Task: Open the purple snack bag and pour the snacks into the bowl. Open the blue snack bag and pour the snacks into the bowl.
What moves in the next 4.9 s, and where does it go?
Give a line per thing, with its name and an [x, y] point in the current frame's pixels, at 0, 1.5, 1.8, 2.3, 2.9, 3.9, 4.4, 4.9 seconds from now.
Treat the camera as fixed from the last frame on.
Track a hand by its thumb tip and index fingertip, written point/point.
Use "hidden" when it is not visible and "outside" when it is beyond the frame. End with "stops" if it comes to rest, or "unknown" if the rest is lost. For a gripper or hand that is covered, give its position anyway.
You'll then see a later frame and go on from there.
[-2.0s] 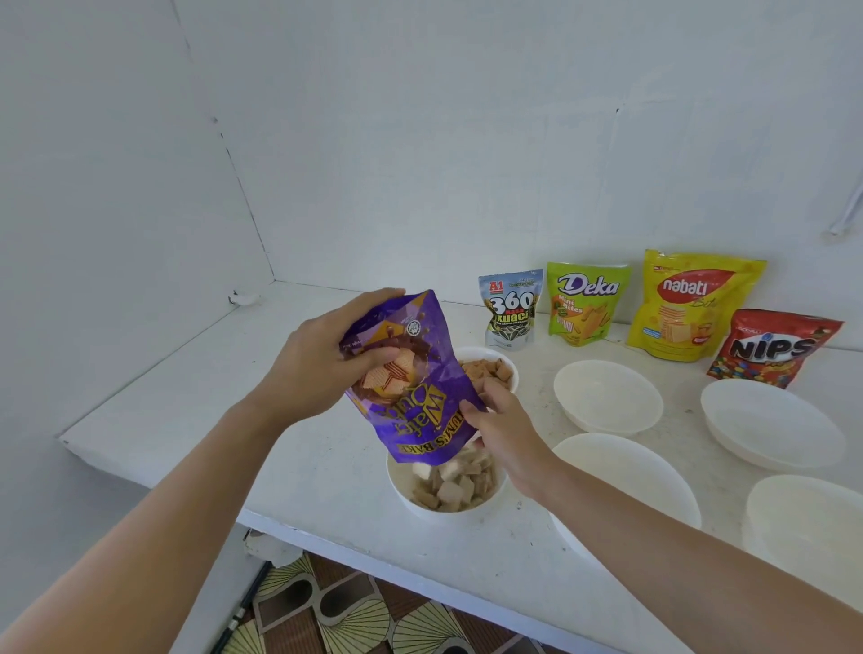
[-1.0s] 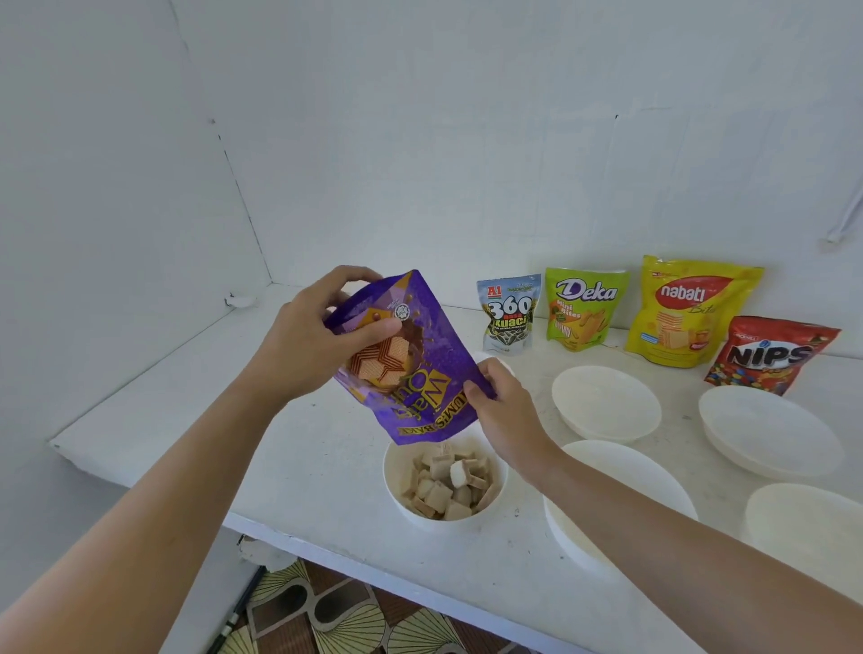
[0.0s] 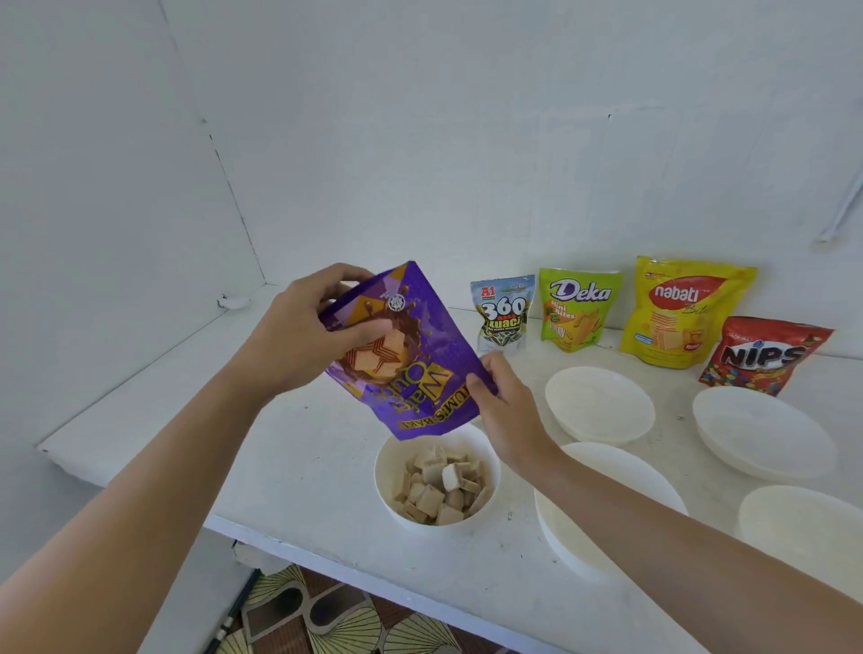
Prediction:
purple wafer snack bag: [403, 353] [374, 353] [312, 346] outside outside outside outside hidden
left hand: [390, 321]/[378, 289] [343, 366]/[289, 293] [309, 311]/[293, 260] [21, 445]/[52, 438] outside outside outside [307, 334]/[297, 318]
right hand: [472, 373]/[468, 379] [457, 355]/[448, 360] [379, 317]/[365, 320] [108, 440]/[101, 443] outside outside [86, 649]/[88, 611] [398, 332]/[398, 311]

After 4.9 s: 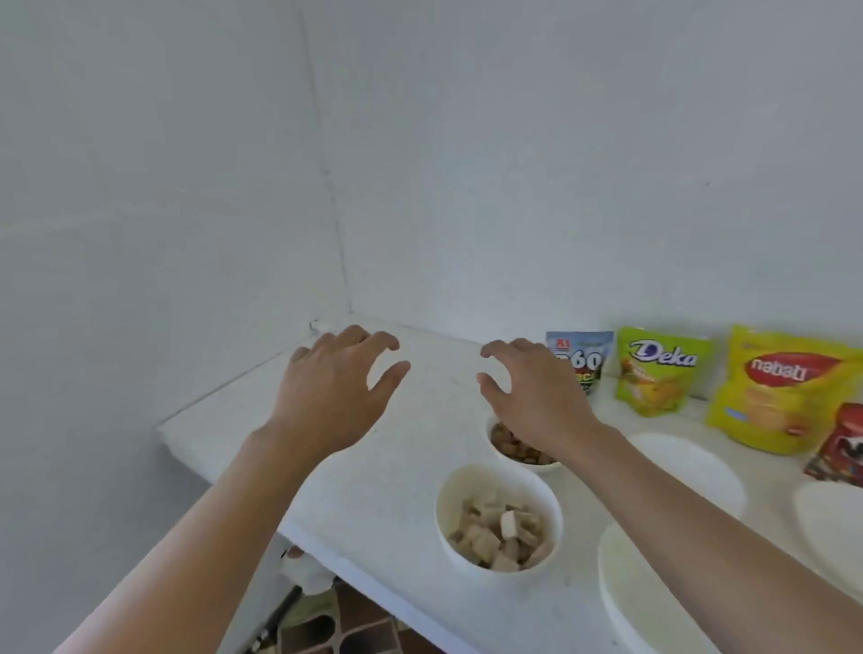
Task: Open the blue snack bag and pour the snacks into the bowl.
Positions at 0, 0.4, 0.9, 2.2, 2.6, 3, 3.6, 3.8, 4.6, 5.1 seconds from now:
blue 360 Kuaci snack bag: [583, 361] [583, 361] [579, 358] [404, 387] [400, 407] [399, 409] [399, 419] stops
left hand: [404, 360]/[395, 346] [564, 332]/[555, 322] [569, 330]/[566, 324] [384, 345]/[388, 350] [387, 368]/[393, 374] [390, 371]/[391, 381] [397, 377]/[400, 387] [396, 378]/[400, 386] [388, 397]/[392, 398] [372, 379]/[366, 387]
right hand: [481, 370]/[481, 351] [624, 339]/[622, 328] [601, 327]/[599, 322] [420, 347]/[417, 344] [417, 373]/[409, 372] [421, 379]/[413, 383] [411, 383]/[404, 383] [409, 383]/[405, 384] [401, 384]/[395, 388] [421, 387]/[416, 394]

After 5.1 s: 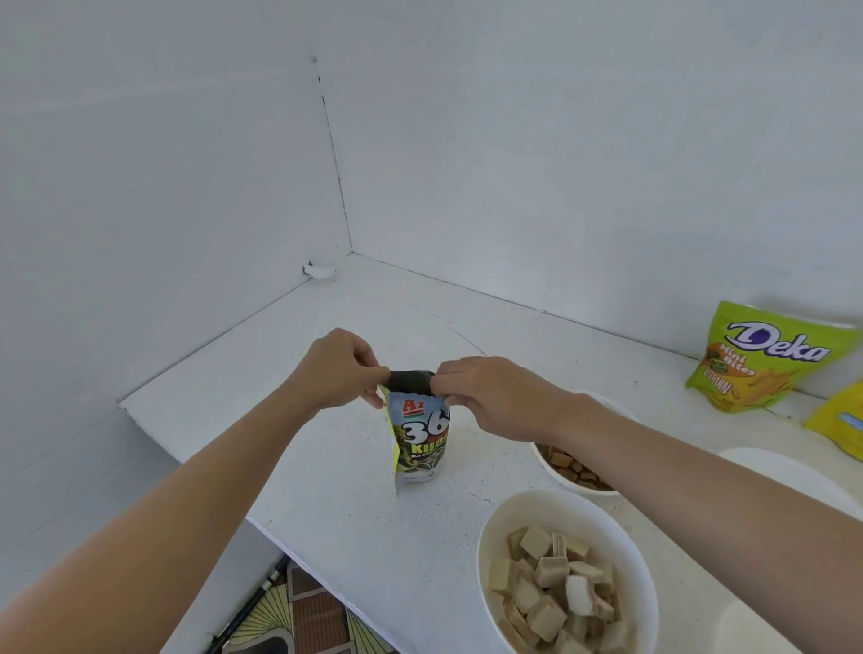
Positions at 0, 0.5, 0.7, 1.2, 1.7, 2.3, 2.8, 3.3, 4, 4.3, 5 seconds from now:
blue 360 Kuaci snack bag: [418, 433] [428, 428] [440, 423] [438, 418] [431, 422] [433, 409] [449, 329] [541, 359] [755, 549] [778, 560] [784, 615]
left hand: [383, 375]/[375, 387] [423, 385]/[418, 376] [410, 377]/[407, 379] [413, 369]/[424, 376] [405, 363]/[411, 366] [410, 420]/[418, 388] [409, 360]/[409, 329] [473, 357]/[475, 339] [670, 527]/[669, 487] [703, 541]/[683, 489] [712, 591]/[700, 539]
right hand: [452, 392]/[446, 403] [444, 400]/[434, 407] [453, 397]/[454, 405] [459, 393]/[450, 396] [443, 404]/[401, 389] [442, 362]/[411, 358] [475, 278]/[471, 268] [593, 310]/[591, 288] [839, 483]/outside outside outside

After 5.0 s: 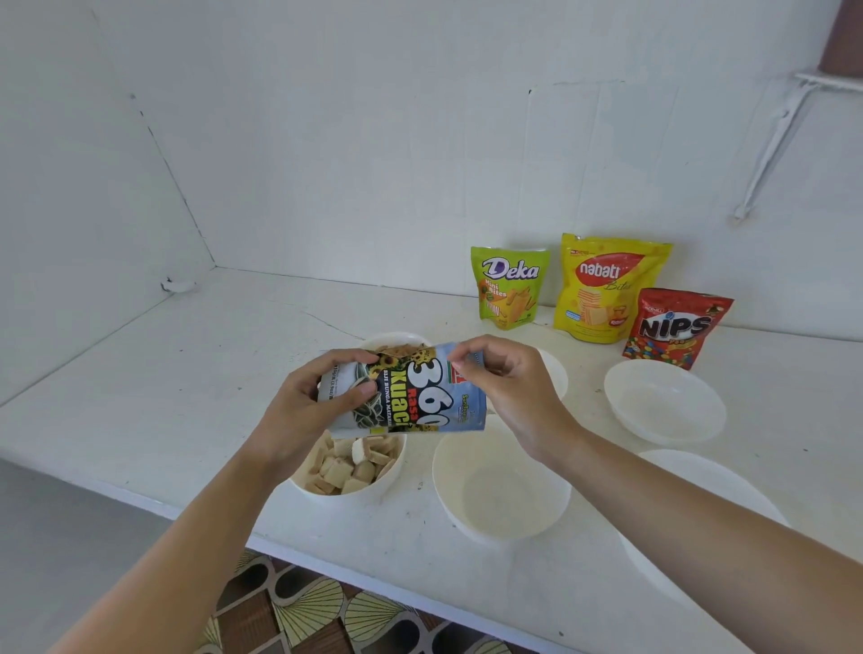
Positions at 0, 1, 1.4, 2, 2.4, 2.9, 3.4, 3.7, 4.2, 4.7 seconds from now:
blue 360 Kuaci snack bag: [407, 390] [430, 420] [429, 415] [432, 412] [438, 408] [440, 411] [441, 408] [441, 400] [434, 390] [437, 388]
left hand: [368, 387]/[373, 367] [396, 395]/[401, 373] [400, 390]/[408, 369] [403, 382]/[412, 361] [415, 374]/[420, 354] [416, 379]/[423, 358] [418, 373]/[422, 355] [419, 366]/[426, 348] [412, 357]/[420, 335] [417, 355]/[425, 333]
right hand: [460, 357]/[454, 359] [482, 403]/[485, 402] [481, 405]/[487, 403] [484, 400]/[493, 400] [489, 403]/[500, 403] [488, 407]/[500, 406] [487, 407]/[502, 405] [487, 407]/[502, 410] [485, 392]/[499, 393] [488, 394]/[504, 395]

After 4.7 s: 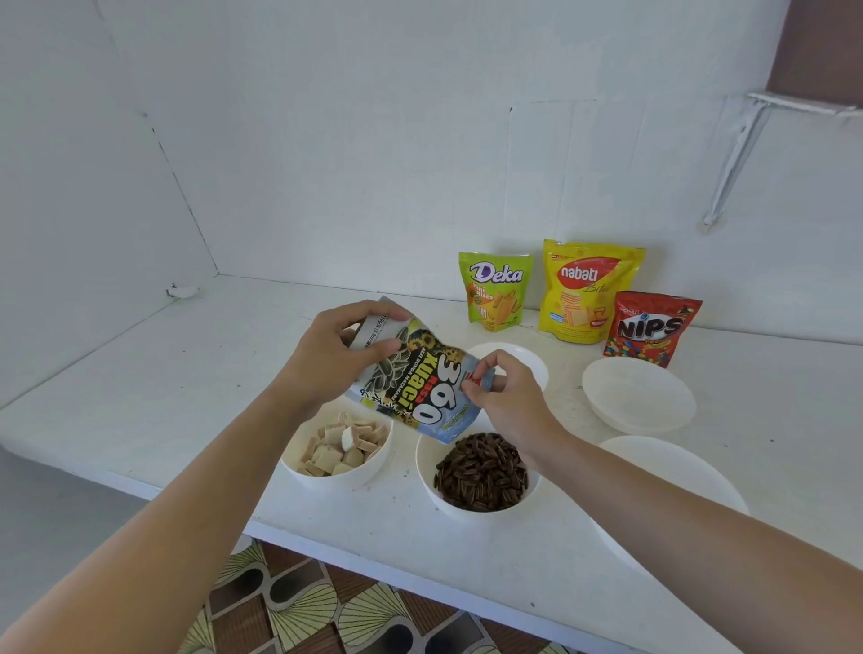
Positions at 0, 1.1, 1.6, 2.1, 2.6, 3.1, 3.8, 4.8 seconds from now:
blue 360 Kuaci snack bag: [417, 373] [432, 366] [437, 364] [455, 379] [456, 393] [453, 371] [409, 362] outside
left hand: [398, 342]/[405, 321] [404, 348]/[424, 306] [408, 333]/[424, 317] [437, 342]/[459, 326] [438, 352]/[459, 335] [426, 338]/[437, 324] [365, 362]/[360, 323] outside
right hand: [465, 381]/[479, 381] [476, 383]/[490, 383] [470, 378]/[506, 364] [462, 388]/[464, 379] [469, 376]/[470, 388] [478, 385]/[480, 386] [456, 370]/[457, 363] [91, 440]/[81, 453]

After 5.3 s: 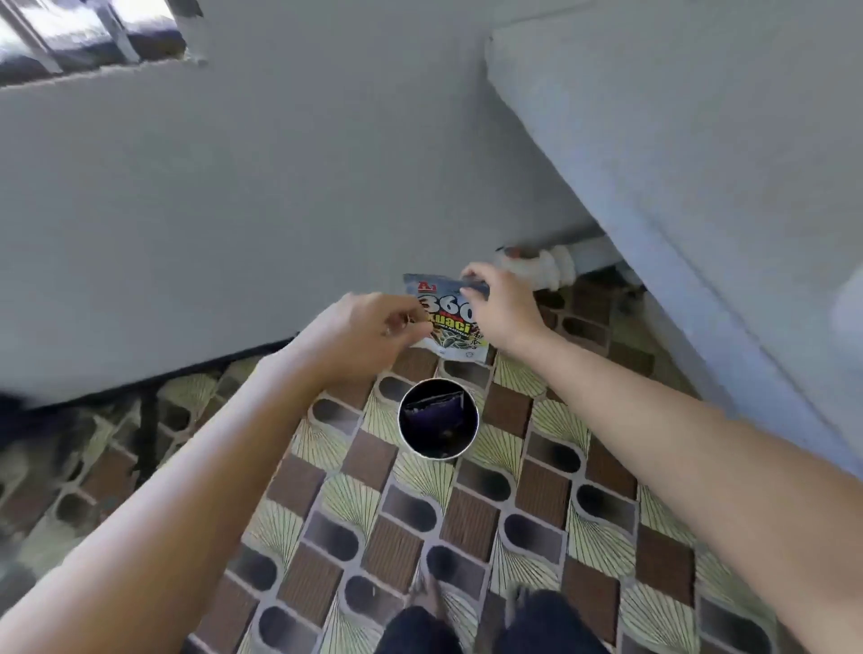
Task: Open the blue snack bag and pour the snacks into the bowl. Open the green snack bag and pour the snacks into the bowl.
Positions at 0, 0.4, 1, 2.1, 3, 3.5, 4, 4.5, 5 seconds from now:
blue 360 Kuaci snack bag: [449, 318] [436, 409] [453, 413] hidden hidden hidden hidden hidden hidden
left hand: [434, 322]/[430, 329] [430, 427]/[430, 431] [465, 302]/[456, 314] outside outside outside outside outside outside
right hand: [463, 289]/[460, 293] [446, 396]/[443, 397] [478, 271]/[485, 274] outside outside outside outside outside outside

